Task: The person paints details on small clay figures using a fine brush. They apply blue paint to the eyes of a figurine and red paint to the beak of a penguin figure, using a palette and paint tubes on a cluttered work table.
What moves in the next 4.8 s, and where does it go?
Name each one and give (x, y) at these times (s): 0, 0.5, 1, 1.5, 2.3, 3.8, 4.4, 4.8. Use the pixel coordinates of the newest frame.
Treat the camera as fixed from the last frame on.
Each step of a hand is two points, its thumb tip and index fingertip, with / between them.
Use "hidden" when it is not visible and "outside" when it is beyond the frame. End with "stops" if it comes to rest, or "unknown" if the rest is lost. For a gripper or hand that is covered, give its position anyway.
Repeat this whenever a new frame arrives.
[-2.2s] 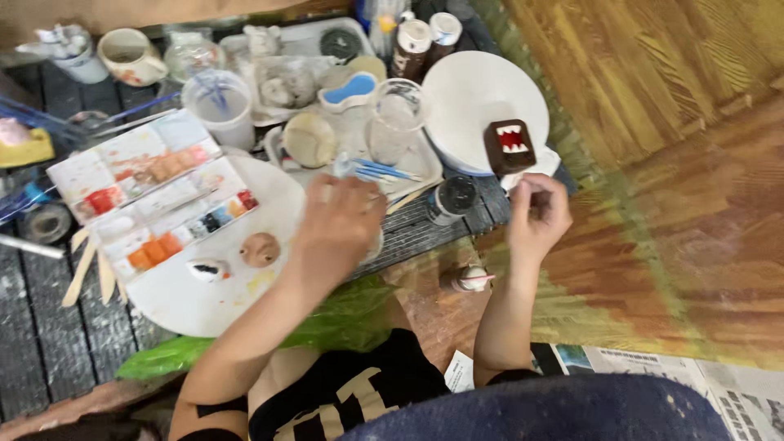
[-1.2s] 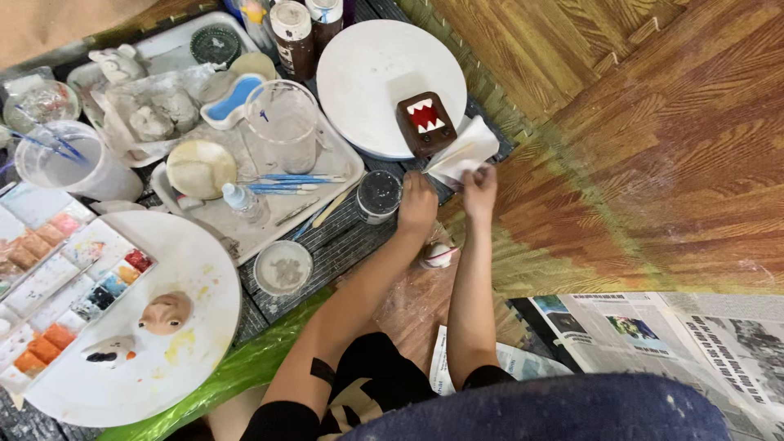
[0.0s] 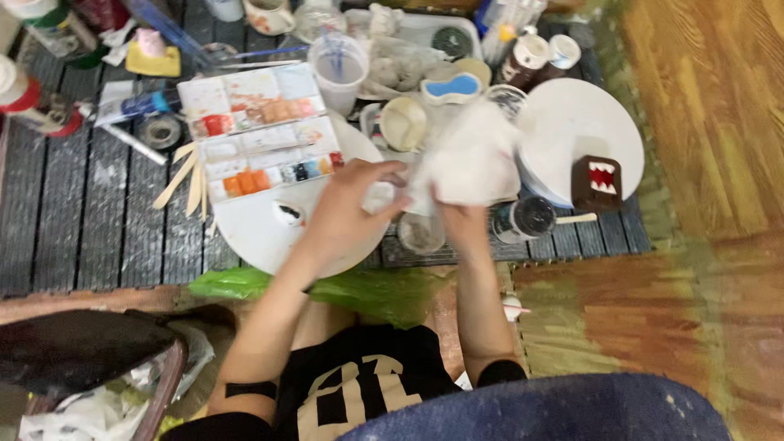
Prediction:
white paper tissue: (468, 157) (396, 181) (377, 224) (370, 224) (396, 170) (68, 296) (97, 299) (97, 299)
left hand: (404, 204)/(397, 168) (299, 227)/(281, 190) (321, 232)/(301, 207) (323, 228)/(303, 206) (320, 228)/(290, 193) (213, 278)/(211, 261) (188, 231)/(180, 226) (154, 213)/(148, 212)
right hand: (433, 188)/(439, 172) (355, 201)/(360, 193) (349, 214)/(356, 207) (347, 210)/(354, 205) (374, 204)/(375, 194) (228, 277)/(215, 271) (232, 284)/(218, 280) (229, 296)/(223, 284)

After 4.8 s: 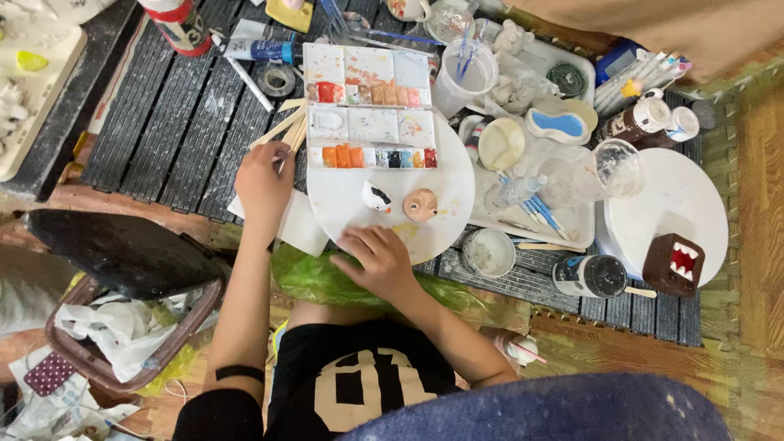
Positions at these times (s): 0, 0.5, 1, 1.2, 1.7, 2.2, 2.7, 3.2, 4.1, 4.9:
blue paint tube: (258, 48) (258, 48) (258, 48) (258, 48) (258, 48) (258, 48) (247, 51) (223, 29) (401, 223) (381, 246)
black paint tube cap: (299, 54) (299, 54) (299, 54) (299, 54) (299, 54) (299, 54) (288, 61) (258, 44) (433, 214) (419, 239)
left hand: (292, 153)/(287, 150) (338, 165)/(344, 156) (292, 162)/(299, 148) (265, 146)/(268, 131) (347, 149)/(351, 144) (302, 127)/(307, 122) (272, 71)/(272, 44) (253, 63)/(248, 19) (422, 243)/(404, 223) (406, 266)/(401, 250)
right hand: (339, 253)/(344, 241) (488, 235)/(486, 233) (501, 198)/(507, 190) (484, 186)/(485, 174) (456, 154)/(451, 140) (492, 161)/(487, 145) (428, 160)/(422, 142) (429, 170)/(425, 151) (427, 219)/(429, 205) (406, 243)/(421, 219)

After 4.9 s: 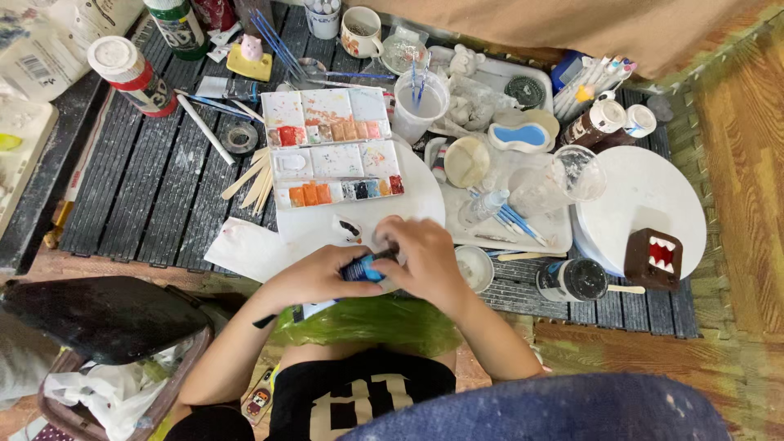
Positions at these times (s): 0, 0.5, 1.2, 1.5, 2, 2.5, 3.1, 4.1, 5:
blue paint tube: (349, 272) (311, 277) (320, 280) (276, 255) (297, 239) (299, 235) (276, 237) stops
black paint tube cap: (383, 261) (358, 252) (385, 233) (411, 231) (412, 243) (362, 237) (271, 211) (292, 220) (297, 224)
fine paintbrush with pale handle: (334, 178) (334, 178) (334, 178) (334, 178) (334, 178) (334, 178) (323, 173) (373, 221) (371, 214)
left hand: (375, 289)/(370, 274) (338, 255)/(346, 281) (347, 287)/(357, 266) (303, 261)/(294, 225) (317, 243)/(303, 216) (325, 241)/(313, 211) (287, 222)/(268, 194) (303, 234)/(288, 202) (307, 238)/(301, 204)
right hand: (371, 267)/(383, 242) (366, 271)/(365, 262) (388, 248)/(385, 218) (412, 247)/(425, 218) (412, 256)/(421, 230) (372, 254)/(374, 220) (328, 179)/(326, 170) (365, 219)/(372, 212) (364, 217)/(368, 206)

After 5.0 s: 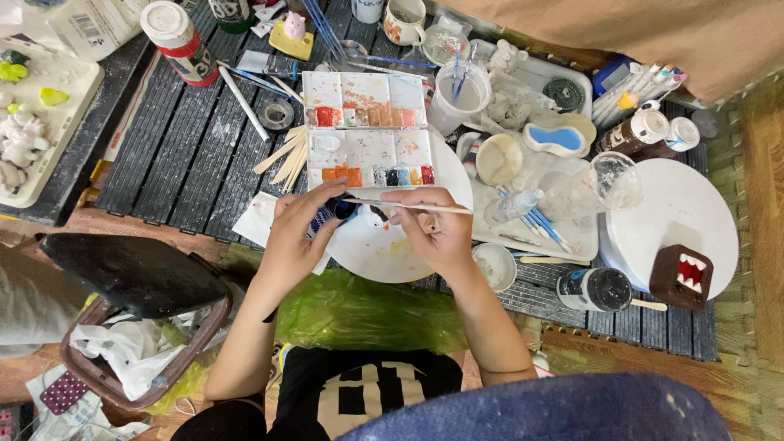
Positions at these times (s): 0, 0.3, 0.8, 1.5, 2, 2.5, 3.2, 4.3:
black paint tube cap: (343, 207) (344, 206) (347, 208) (321, 205) (327, 206) (331, 208) (345, 219) (345, 219)
fine paintbrush with pale handle: (408, 206) (408, 204) (409, 196) (456, 185) (446, 185) (443, 196) (428, 234) (419, 241)
left hand: (341, 223)/(340, 189) (340, 225)/(342, 189) (341, 227)/(344, 192) (324, 224)/(317, 189) (330, 223)/(323, 191) (333, 226)/(328, 193) (342, 234)/(342, 203) (338, 231)/(342, 199)
right hand: (400, 208)/(407, 197) (401, 206)/(407, 195) (404, 204)/(409, 191) (442, 185)/(449, 181) (434, 187)/(438, 183) (433, 195)/(436, 191) (420, 233)/(428, 229) (413, 237)/(420, 235)

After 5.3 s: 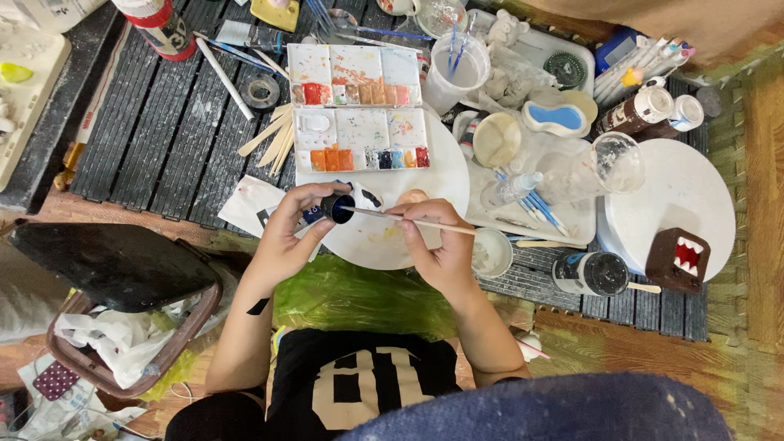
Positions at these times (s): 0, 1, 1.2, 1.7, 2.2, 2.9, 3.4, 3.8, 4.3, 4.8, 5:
black paint tube cap: (339, 208) (304, 183) (311, 186) (301, 183) (299, 184) (338, 201) (344, 203) (339, 203) (316, 196) stops
fine paintbrush with pale handle: (410, 220) (443, 167) (440, 164) (432, 180) (443, 164) (413, 223) (412, 213) (413, 208) (444, 196) (437, 165) (431, 164)
left hand: (332, 223)/(329, 192) (306, 200)/(293, 171) (313, 204)/(298, 174) (302, 202)/(289, 173) (294, 199)/(288, 170) (323, 209)/(334, 182) (337, 218)/(334, 187) (338, 220)/(326, 196) (320, 213)/(300, 192) stops
right hand: (405, 219)/(410, 213) (432, 168)/(434, 163) (430, 166)/(431, 161) (420, 181)/(418, 177) (440, 167)/(433, 158) (404, 221)/(403, 217) (407, 211)/(402, 206) (410, 207)/(403, 202) (437, 196)/(432, 191) (426, 165)/(424, 163) (421, 163)/(421, 161)

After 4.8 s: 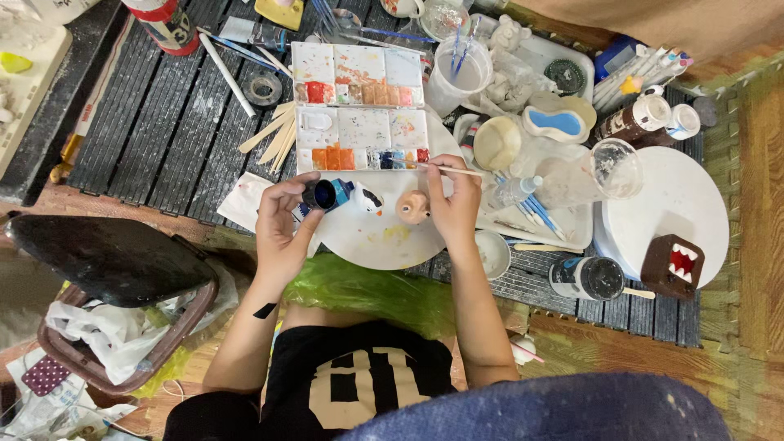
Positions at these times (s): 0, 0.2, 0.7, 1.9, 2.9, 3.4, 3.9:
black paint tube cap: (321, 195) (322, 196) (323, 195) (358, 212) (354, 213) (353, 212) (337, 208)
fine paintbrush with pale handle: (441, 168) (436, 167) (429, 180) (417, 241) (422, 230) (420, 241) (432, 231)
left hand: (321, 212)/(302, 190) (324, 214)/(304, 190) (324, 212)/(306, 189) (345, 221)/(353, 193) (344, 224)/(349, 194) (347, 227)/(344, 198) (323, 216)/(335, 193)
right hand: (431, 167)/(429, 165) (426, 165)/(426, 163) (418, 179)/(419, 172) (407, 233)/(415, 233) (423, 230)/(428, 225) (408, 234)/(414, 232) (435, 231)/(438, 225)

